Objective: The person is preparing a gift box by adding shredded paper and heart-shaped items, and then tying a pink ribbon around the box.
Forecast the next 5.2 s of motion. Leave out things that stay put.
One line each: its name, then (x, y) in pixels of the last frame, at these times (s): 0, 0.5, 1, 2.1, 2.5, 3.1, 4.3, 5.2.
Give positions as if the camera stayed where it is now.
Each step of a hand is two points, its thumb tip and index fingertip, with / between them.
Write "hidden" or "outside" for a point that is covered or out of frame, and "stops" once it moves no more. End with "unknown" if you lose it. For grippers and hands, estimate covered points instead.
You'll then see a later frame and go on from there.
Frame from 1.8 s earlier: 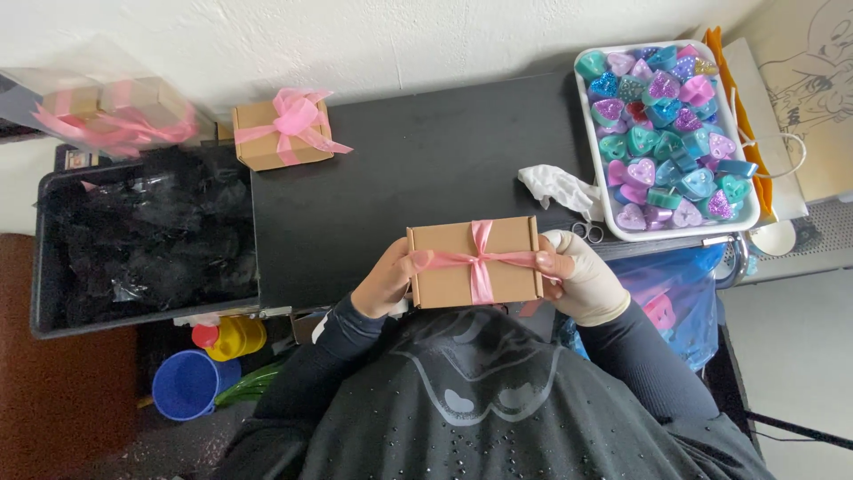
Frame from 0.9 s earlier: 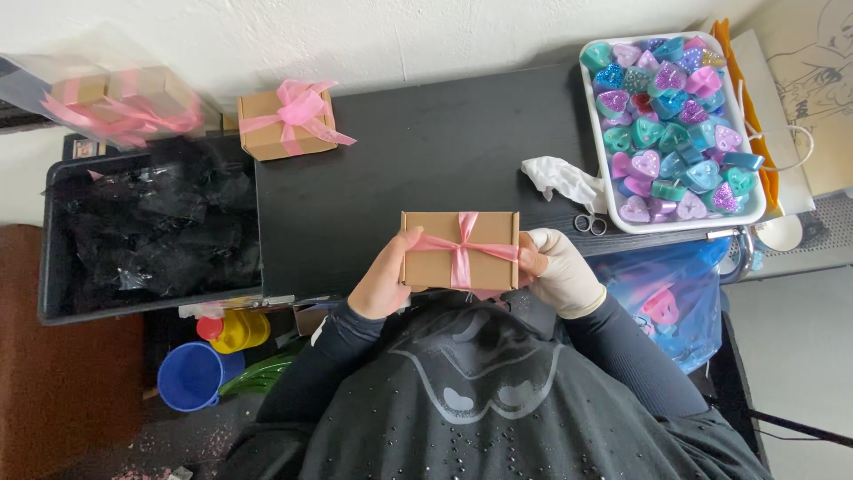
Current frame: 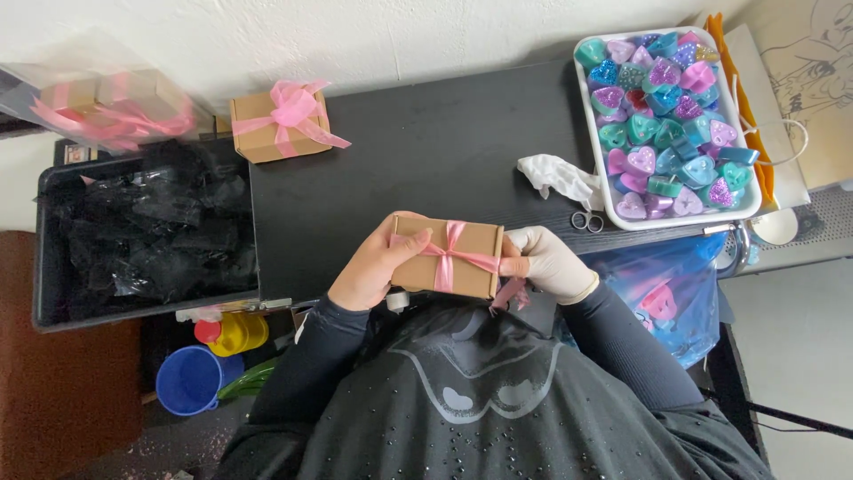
small brown cardboard gift box: (446, 256) (449, 240) (457, 249) (449, 242) (451, 240) (453, 239) (470, 252) (471, 254)
pink satin ribbon: (448, 253) (468, 236) (491, 251) (494, 251) (461, 235) (467, 231) (482, 235) (476, 244)
left hand: (424, 234)/(430, 228) (434, 224)/(405, 198) (466, 241)/(456, 224) (502, 264)/(502, 258) (392, 195)/(388, 190) (453, 238)/(447, 221) (474, 249)/(472, 220) (472, 249)/(472, 224)
right hand: (506, 271)/(525, 276) (490, 236)/(500, 256) (500, 228)/(472, 236) (504, 228)/(487, 240) (504, 225)/(482, 238) (502, 225)/(472, 233) (492, 227)/(507, 235) (485, 282)/(488, 262)

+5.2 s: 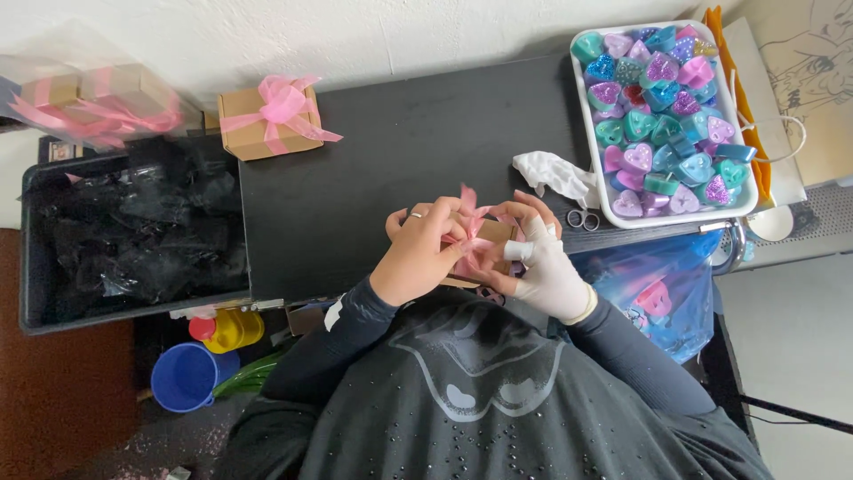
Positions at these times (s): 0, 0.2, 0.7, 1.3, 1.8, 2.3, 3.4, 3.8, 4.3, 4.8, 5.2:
small brown cardboard gift box: (467, 248) (463, 245) (463, 248) (454, 268) (454, 258) (453, 233) (449, 236) stops
pink satin ribbon: (472, 237) (478, 245) (467, 237) (447, 270) (447, 261) (448, 233) (443, 238) (443, 237) (429, 243) (438, 237) (437, 235)
left hand: (468, 242)/(468, 217) (465, 236)/(462, 213) (462, 236)/(475, 209) (471, 251)/(508, 204) (424, 244)/(403, 248) (424, 266)/(407, 276) (417, 248)/(399, 263) (407, 244)/(387, 258) (388, 232)/(423, 265) (405, 256)/(427, 251) (379, 230)/(393, 256)
right hand: (481, 275)/(483, 255) (514, 313)/(515, 299) (476, 309)/(490, 289) (467, 257)/(481, 232) (475, 264)/(454, 249) (478, 246)/(476, 241) (476, 253)/(459, 241) (480, 252)/(460, 233) (477, 255)/(447, 234) stops

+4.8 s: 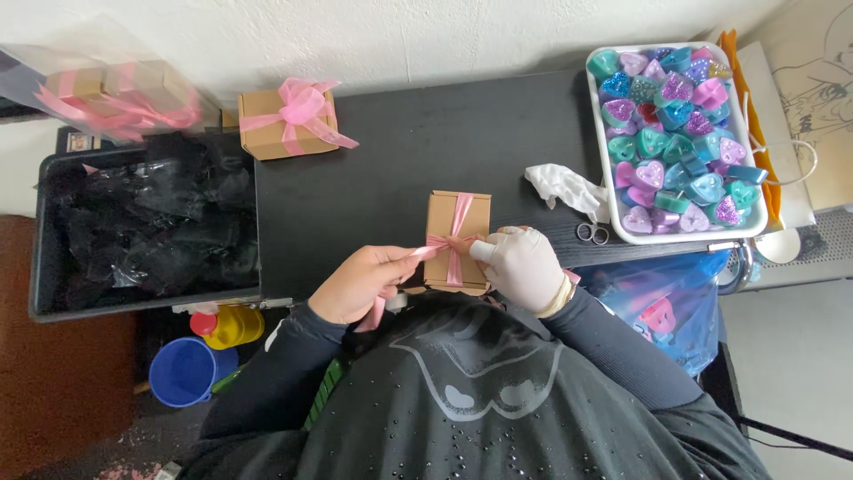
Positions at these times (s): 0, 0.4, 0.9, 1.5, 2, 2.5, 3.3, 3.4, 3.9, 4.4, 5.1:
small brown cardboard gift box: (457, 241) (456, 240) (457, 239) (456, 240) (461, 242) (469, 247) (471, 246) (471, 246) (473, 246) (479, 259) (478, 257)
pink satin ribbon: (449, 243) (448, 240) (450, 239) (454, 236) (461, 242) (474, 247) (474, 255) (469, 266) (478, 253) stops
left hand: (416, 259)/(437, 256) (391, 233)/(403, 259) (396, 238)/(399, 259) (438, 245)/(450, 235) (454, 247)/(456, 242) (467, 249)/(472, 249) (476, 258)/(478, 213) (472, 256)/(481, 234) (471, 247)/(480, 251) (474, 264)/(480, 256) (480, 262)/(476, 219)
right hand: (486, 258)/(466, 247) (487, 258)/(463, 244) (484, 258)/(474, 249) (487, 258)/(474, 248) (498, 256)/(479, 245) (497, 244)/(491, 240) (471, 260)/(471, 235) (463, 287)/(471, 267) (495, 255)/(508, 234) (487, 255)/(520, 222) (487, 259)/(493, 259)

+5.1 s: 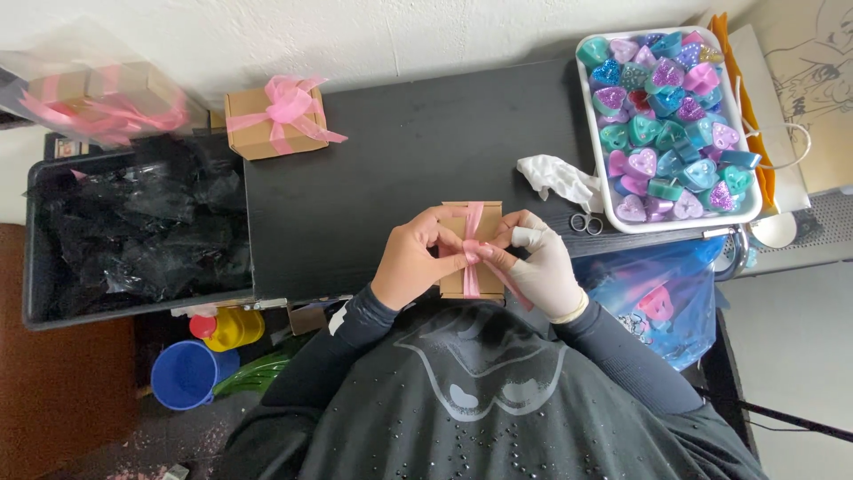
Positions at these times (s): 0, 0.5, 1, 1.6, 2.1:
small brown cardboard gift box: (472, 251) (477, 243) (482, 243) (465, 235) (424, 249)
pink satin ribbon: (472, 249) (476, 246) (480, 246) (461, 244) (425, 252)
left hand: (474, 256)/(469, 213) (431, 239)/(410, 217) (430, 242)/(403, 225) (437, 268)/(434, 248) (435, 293)/(404, 207)
right hand: (481, 253)/(488, 252) (512, 240)/(520, 248) (521, 235)/(525, 240) (449, 271)/(497, 191) (438, 286)/(416, 216)

